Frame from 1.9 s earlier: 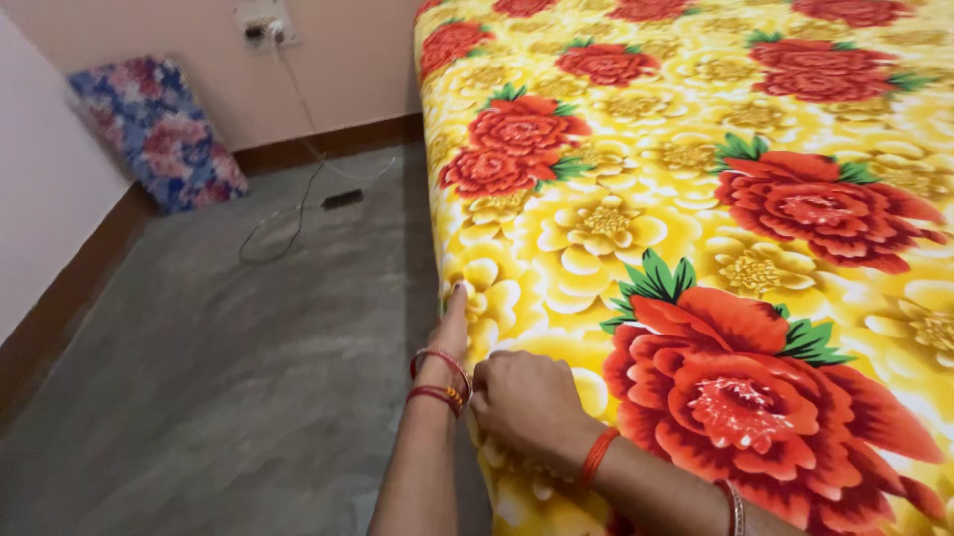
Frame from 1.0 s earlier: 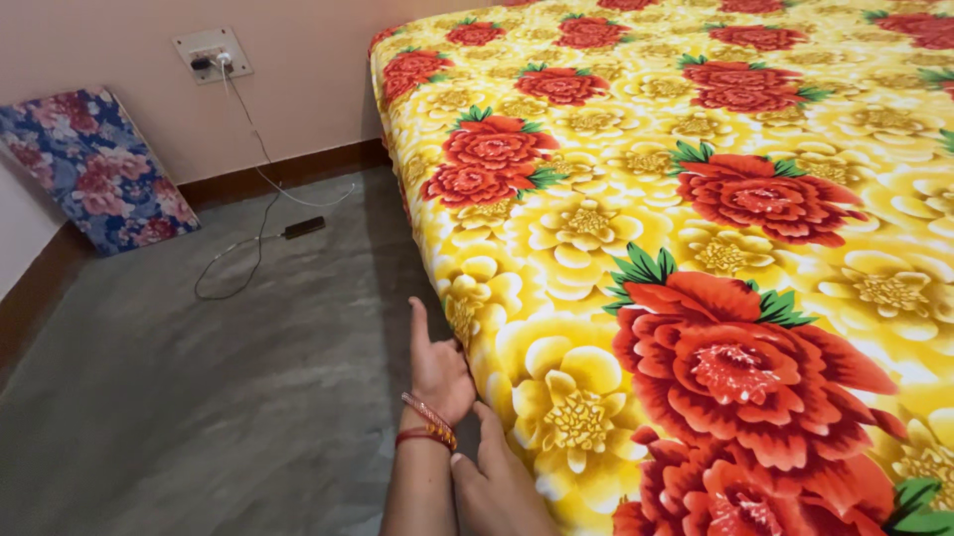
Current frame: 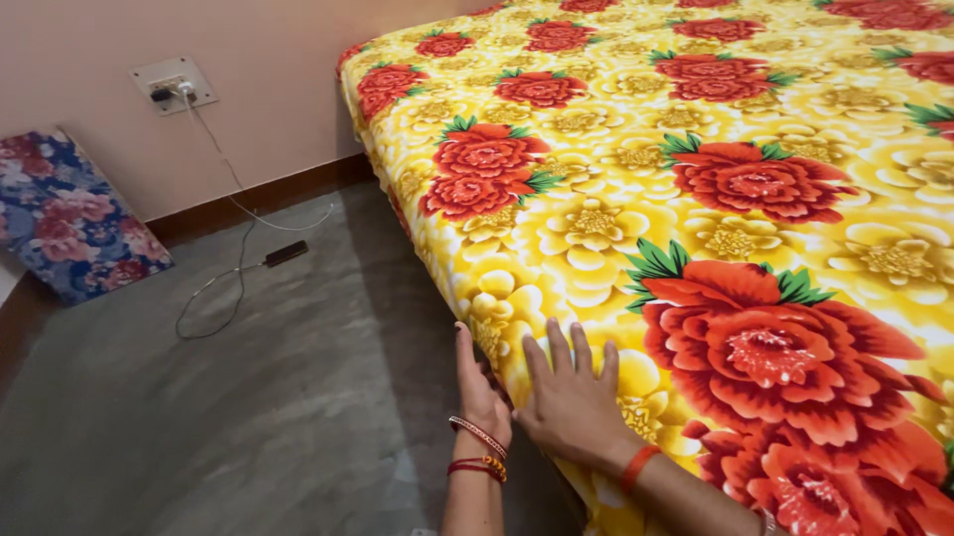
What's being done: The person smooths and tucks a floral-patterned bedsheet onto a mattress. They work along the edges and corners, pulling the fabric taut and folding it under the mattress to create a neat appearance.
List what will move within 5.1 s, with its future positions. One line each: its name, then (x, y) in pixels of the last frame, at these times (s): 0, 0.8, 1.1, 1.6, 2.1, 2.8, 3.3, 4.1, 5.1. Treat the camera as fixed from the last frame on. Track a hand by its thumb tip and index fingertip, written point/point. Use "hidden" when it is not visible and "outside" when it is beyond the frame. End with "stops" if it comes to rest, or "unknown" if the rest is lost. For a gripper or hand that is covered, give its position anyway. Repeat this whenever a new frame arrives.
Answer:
yellow bedsheet with red flowers: (638, 155) (654, 189) (642, 182) (642, 177) (634, 149) (607, 130) (597, 164) (608, 132) (564, 140)
left hand: (457, 327)/(504, 320) (415, 326)/(462, 345) (403, 311)/(452, 331) (412, 279)/(447, 276) (442, 250)/(460, 264) (444, 226)/(474, 221) (433, 250)/(453, 252) (469, 221)/(493, 216) (422, 211)/(448, 204)
right hand: (520, 407)/(530, 333) (487, 346)/(508, 298) (478, 357)/(500, 302) (483, 349)/(504, 296) (497, 316)/(516, 269) (486, 298)/(513, 247) (430, 342)/(443, 338) (528, 290)/(533, 292) (456, 276)/(464, 272)

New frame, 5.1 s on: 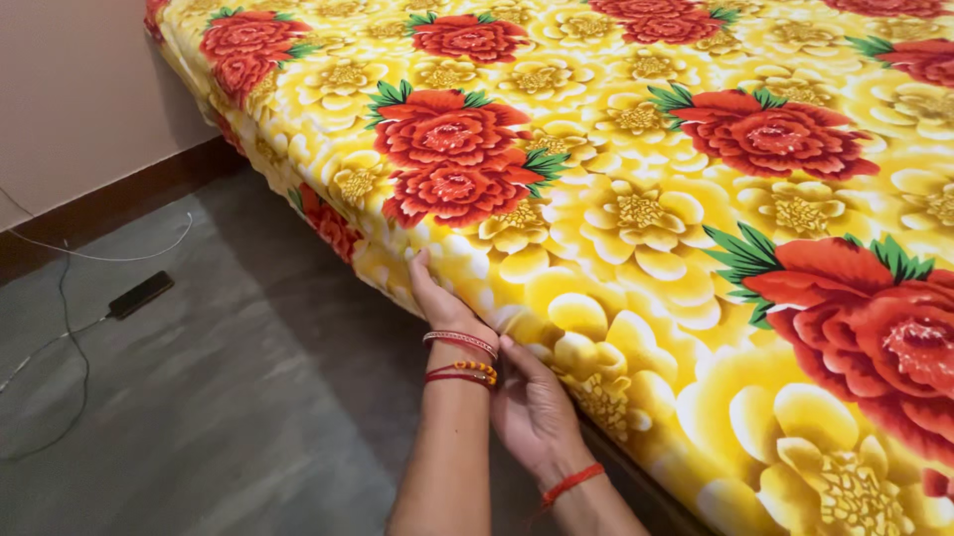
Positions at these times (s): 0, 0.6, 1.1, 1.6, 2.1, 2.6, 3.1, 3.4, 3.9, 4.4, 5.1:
yellow bedsheet with red flowers: (638, 116) (654, 101) (654, 97) (645, 95) (652, 96) (623, 85) (640, 95) (647, 103) (645, 91) (656, 100) (658, 67)
left hand: (419, 252)/(446, 231) (444, 241)/(471, 227) (448, 235)/(475, 245) (430, 230)/(463, 216) (473, 248)/(489, 243) (470, 231)/(493, 218) (477, 246)/(501, 237) (473, 263)/(503, 260) (486, 249)/(517, 235) (538, 278)/(548, 280) (567, 250)/(574, 267)
right hand: (506, 343)/(503, 328) (526, 320)/(521, 303) (514, 302)/(526, 292) (511, 302)/(515, 287) (530, 310)/(536, 293) (540, 332)/(551, 317) (537, 344)/(540, 329) (549, 345)/(565, 326) (558, 353)/(566, 334) (571, 373)/(572, 359) (644, 370)/(651, 361)

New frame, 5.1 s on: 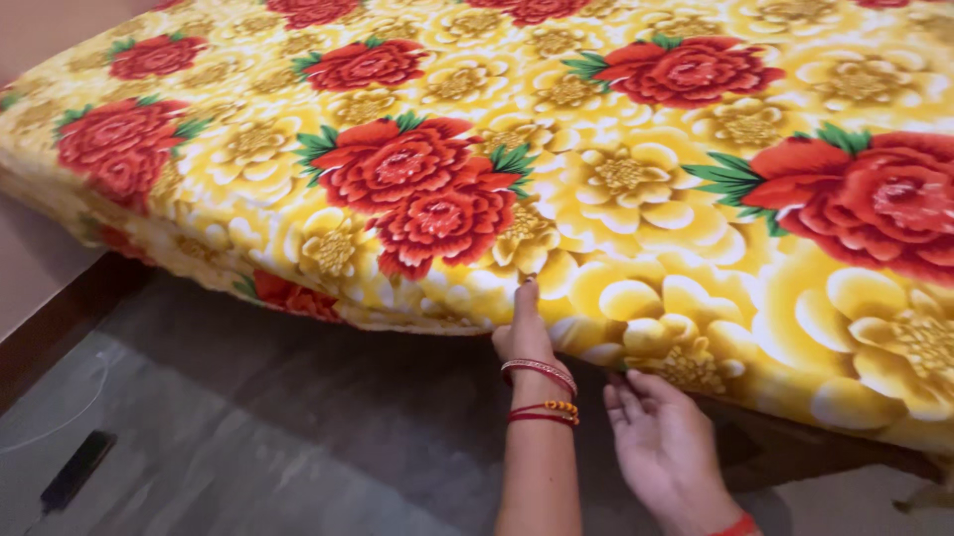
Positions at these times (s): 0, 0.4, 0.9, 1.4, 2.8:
yellow bedsheet with red flowers: (563, 92) (601, 105) (627, 126) (631, 135) (798, 153)
left hand: (528, 281)/(535, 293) (536, 309)/(542, 320) (647, 349)/(634, 364) (607, 339)/(597, 346) outside/(937, 499)
right hand: (636, 375)/(637, 363) (679, 409)/(683, 404) (693, 410)/(678, 404) (786, 455)/(776, 448) outside

